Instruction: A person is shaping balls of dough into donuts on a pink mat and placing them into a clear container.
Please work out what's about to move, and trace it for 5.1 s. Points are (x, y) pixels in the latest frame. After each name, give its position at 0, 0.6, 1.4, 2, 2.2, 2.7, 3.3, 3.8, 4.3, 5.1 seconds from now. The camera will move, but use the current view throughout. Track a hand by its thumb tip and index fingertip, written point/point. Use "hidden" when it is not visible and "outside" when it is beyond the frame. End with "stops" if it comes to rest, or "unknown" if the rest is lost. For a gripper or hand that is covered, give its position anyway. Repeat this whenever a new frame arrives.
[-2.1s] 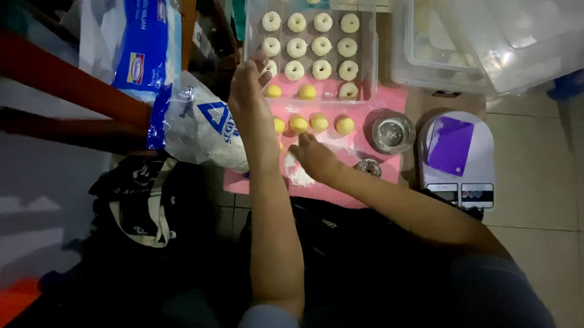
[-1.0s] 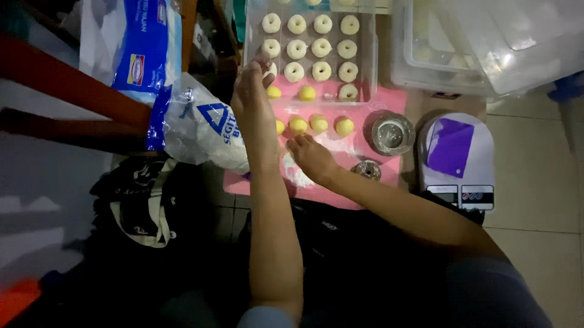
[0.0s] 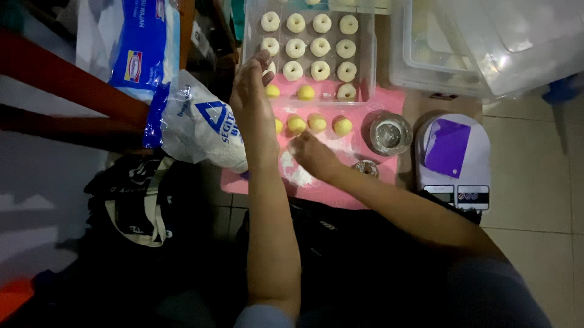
pale dough piece (donut): (293, 149) (325, 148) (380, 147) (340, 151) (339, 157) stops
round metal donut cutter: (365, 169) (365, 169) (365, 169) (365, 169) (358, 170) (342, 153) (337, 153) (347, 141) (339, 155) (336, 152)
white cigarette: (266, 71) (271, 70) (278, 69) (282, 71) hidden hidden hidden hidden hidden hidden
left hand: (253, 67)/(263, 53) (270, 64)/(267, 54) (268, 64)/(262, 56) (274, 63)/(279, 53) (287, 75)/(277, 58) (274, 66)/(276, 58) (275, 66)/(273, 57) (278, 66)/(276, 55) (274, 70)/(275, 58) (280, 65)/(289, 54)
right hand: (309, 150)/(302, 151) (330, 156)/(319, 152) (375, 148)/(373, 144) (332, 151)/(332, 146) (353, 172)/(360, 149) (331, 153)/(336, 143) (334, 154)/(338, 155) (333, 149)/(350, 133) (346, 162)/(332, 137) (338, 160)/(339, 135)

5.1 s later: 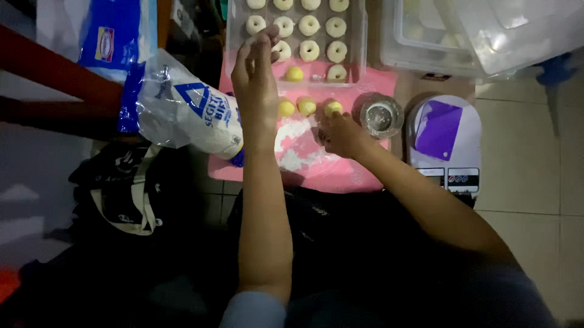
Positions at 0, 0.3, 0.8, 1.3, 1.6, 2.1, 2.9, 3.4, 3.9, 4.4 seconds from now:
pale dough piece (donut): (330, 142) (330, 142) (330, 142) (330, 142) (330, 142) (330, 142) (331, 147) (343, 87) (330, 111) (331, 117)
round metal donut cutter: (326, 136) (320, 137) (327, 143) (329, 138) (328, 139) (349, 139) (359, 158) stops
left hand: (262, 42)/(273, 30) (261, 43)/(269, 32) (257, 48)/(260, 35) (259, 41)/(266, 29) (258, 45)/(261, 34) (257, 44)/(255, 31) (263, 42)/(273, 34) (345, 85)/(340, 87) (331, 121)/(321, 119) (337, 125)/(323, 127)
right hand: (330, 145)/(330, 119) (325, 145)/(324, 137) (332, 156)/(324, 129) (333, 146)/(323, 130) (329, 146)/(321, 128) (343, 142)/(353, 143) (336, 147)/(342, 143) (338, 94)/(337, 85) (348, 98)/(342, 93) (347, 111)/(349, 101)

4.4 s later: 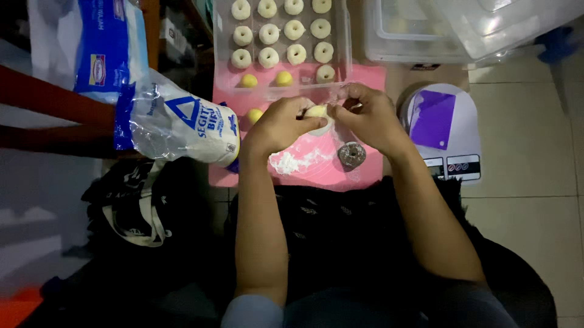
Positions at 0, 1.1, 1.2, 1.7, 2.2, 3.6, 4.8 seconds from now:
pale dough piece (donut): (318, 117) (317, 105) (317, 106) (305, 80) (315, 85) (325, 101) (322, 100)
left hand: (324, 124)/(311, 127) (329, 105)/(318, 107) (329, 104)/(320, 107) (312, 77)/(307, 79) (328, 77)/(321, 81) (330, 103)/(329, 95) (325, 100)/(325, 92)
right hand: (332, 109)/(333, 99) (347, 102)/(325, 91) (344, 103)/(326, 88) (322, 103)/(322, 92) (326, 100)/(327, 96) (344, 89)/(341, 83) (355, 98)/(337, 85)

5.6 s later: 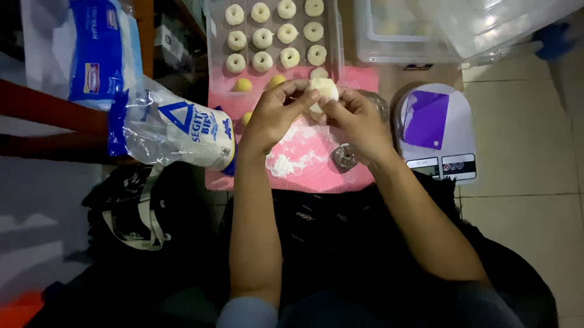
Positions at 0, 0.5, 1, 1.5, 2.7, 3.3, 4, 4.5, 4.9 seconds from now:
pale dough piece (donut): (322, 94) (331, 97) (324, 78) (315, 81) hidden hidden (291, 106) (284, 103) (294, 84)
left hand: (323, 92)/(323, 90) (325, 92)/(323, 89) (336, 98)/(326, 78) (334, 93)/(328, 67) (308, 65)/(327, 91) (311, 67)/(332, 87) (303, 71)/(318, 102) (307, 70)/(320, 104) (263, 56)/(285, 68)
right hand: (315, 96)/(316, 98) (327, 97)/(324, 99) (338, 81)/(335, 93) (348, 76)/(338, 89) (361, 70)/(331, 90) (369, 65)/(309, 93) (333, 105)/(325, 119) (321, 96)/(318, 102) (330, 92)/(332, 86)

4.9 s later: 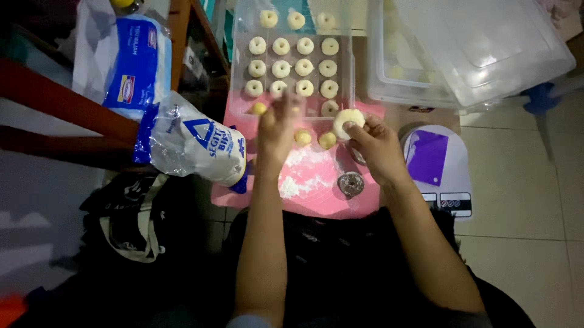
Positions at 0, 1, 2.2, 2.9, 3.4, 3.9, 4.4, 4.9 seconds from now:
pale dough piece (donut): (349, 124) (306, 110) stops
yellow dough ball: (291, 110) (291, 110) (291, 110) (280, 119) (292, 159) (288, 162) (290, 157) (291, 162)
white cigarette: hidden (236, 89) (245, 98) (244, 94) (247, 92) (247, 92) (251, 92) (253, 95)
left hand: (290, 88)/(304, 100) (207, 89)/(230, 80) (225, 89)/(243, 83) (229, 90)/(245, 81) (231, 87)/(248, 77) (230, 88)/(247, 76) (234, 88)/(249, 77) (236, 84)/(251, 83)
right hand: (344, 125)/(345, 119) (307, 107)/(308, 103) (298, 105)/(300, 102) (280, 123)/(277, 112) (306, 153)/(296, 148) (291, 165)/(288, 157) (298, 161)/(290, 158) (300, 167)/(292, 161)

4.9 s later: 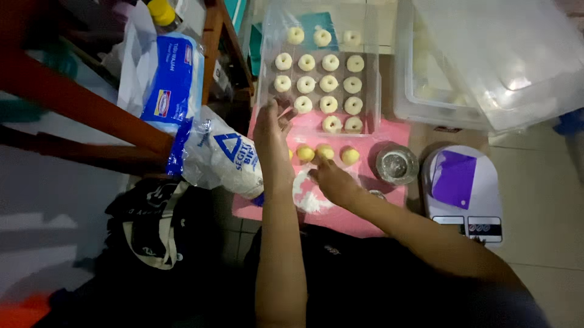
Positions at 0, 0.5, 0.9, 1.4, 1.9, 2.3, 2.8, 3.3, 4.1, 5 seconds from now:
round metal donut cutter: (377, 196) (377, 196) (377, 196) (377, 196) hidden hidden hidden (371, 203) (349, 182) (344, 181)
yellow dough ball: (313, 175) hidden hidden hidden hidden (323, 174) (341, 183) (346, 180) hidden hidden
white cigarette: (285, 111) hidden hidden hidden hidden (305, 114) (314, 97) (312, 91) stops
left hand: (270, 100)/(283, 99) (374, 159)/(392, 168) (338, 184)/(360, 184) (311, 141)/(335, 138) (301, 178)/(327, 169) (290, 103)/(300, 98) (301, 97)/(315, 87) (297, 93)/(313, 86) (299, 94)/(314, 88) (303, 94)/(316, 86)
right hand: (322, 181)/(313, 174) (310, 177)/(310, 169) (307, 178)/(305, 165) (310, 174)/(311, 163) (302, 200)/(286, 177) (320, 170)/(314, 164) (354, 185)/(343, 183) (362, 200)/(364, 183) (351, 186)/(347, 159) (351, 178)/(347, 178)

